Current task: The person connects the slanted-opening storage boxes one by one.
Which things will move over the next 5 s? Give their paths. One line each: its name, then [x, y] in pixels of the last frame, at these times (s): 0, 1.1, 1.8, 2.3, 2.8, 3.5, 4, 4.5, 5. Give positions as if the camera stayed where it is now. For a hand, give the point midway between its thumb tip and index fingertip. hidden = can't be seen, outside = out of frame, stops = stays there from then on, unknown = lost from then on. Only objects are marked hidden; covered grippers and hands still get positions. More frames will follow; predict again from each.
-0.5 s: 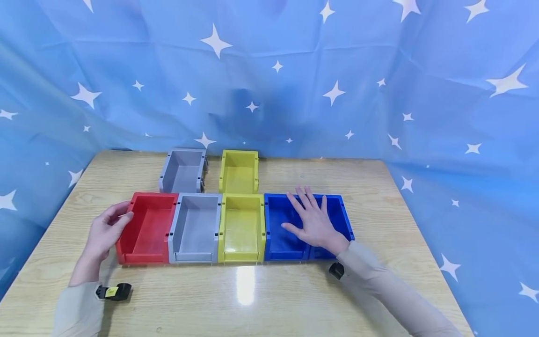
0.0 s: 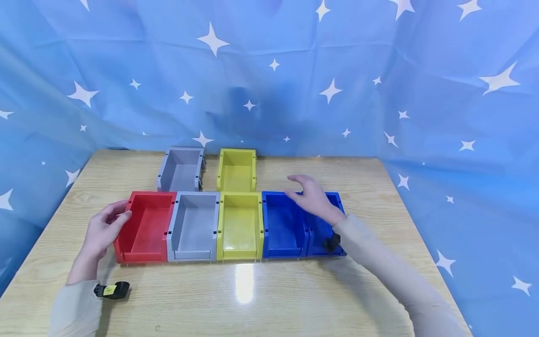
yellow storage box: [237, 171] [237, 171] [237, 168] [250, 158] [282, 160] [339, 178] [360, 197] [360, 210] [360, 211]
row of connected colored storage boxes: [239, 226] [226, 224] stops
left hand: [135, 207] [117, 206] stops
right hand: [292, 184] [258, 160] [260, 158] [273, 144] [306, 143] [365, 161] [384, 177] [383, 190] [382, 192]

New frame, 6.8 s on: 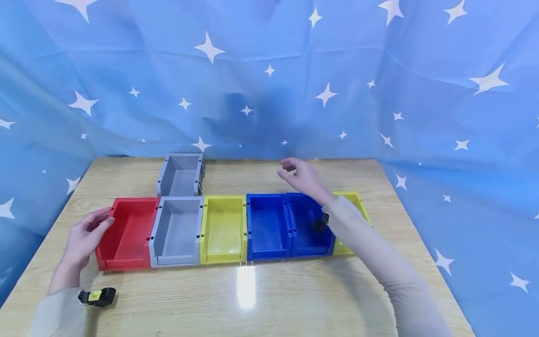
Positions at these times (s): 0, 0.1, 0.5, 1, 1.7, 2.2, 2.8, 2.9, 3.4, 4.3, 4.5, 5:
gray storage box: [181, 175] [181, 175] [181, 175] [181, 175] [181, 175] [180, 175] [182, 175] [182, 175] [185, 170] [230, 157] [254, 157] [310, 166]
right hand: [285, 168] [278, 165] [256, 158] [230, 158] [206, 166] [204, 167] [205, 167] [206, 166] [209, 158] [256, 145] [280, 145] [338, 154]

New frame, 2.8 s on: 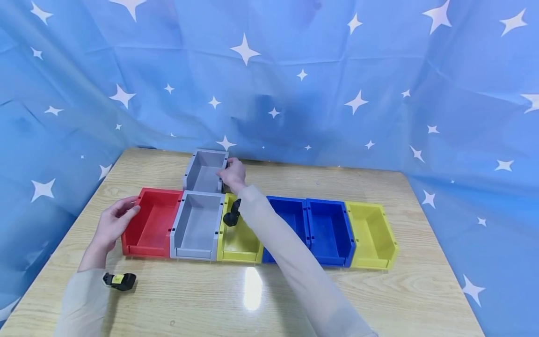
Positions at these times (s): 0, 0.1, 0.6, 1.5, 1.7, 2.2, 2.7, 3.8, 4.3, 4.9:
gray storage box: [205, 171] [206, 171] [210, 167] [255, 158] [278, 160] [336, 173] [375, 196] [418, 222] [415, 222] [412, 222]
right hand: [228, 166] [229, 165] [233, 157] [282, 148] [305, 149] [365, 163] [407, 184] [450, 213] [445, 211] [442, 212]

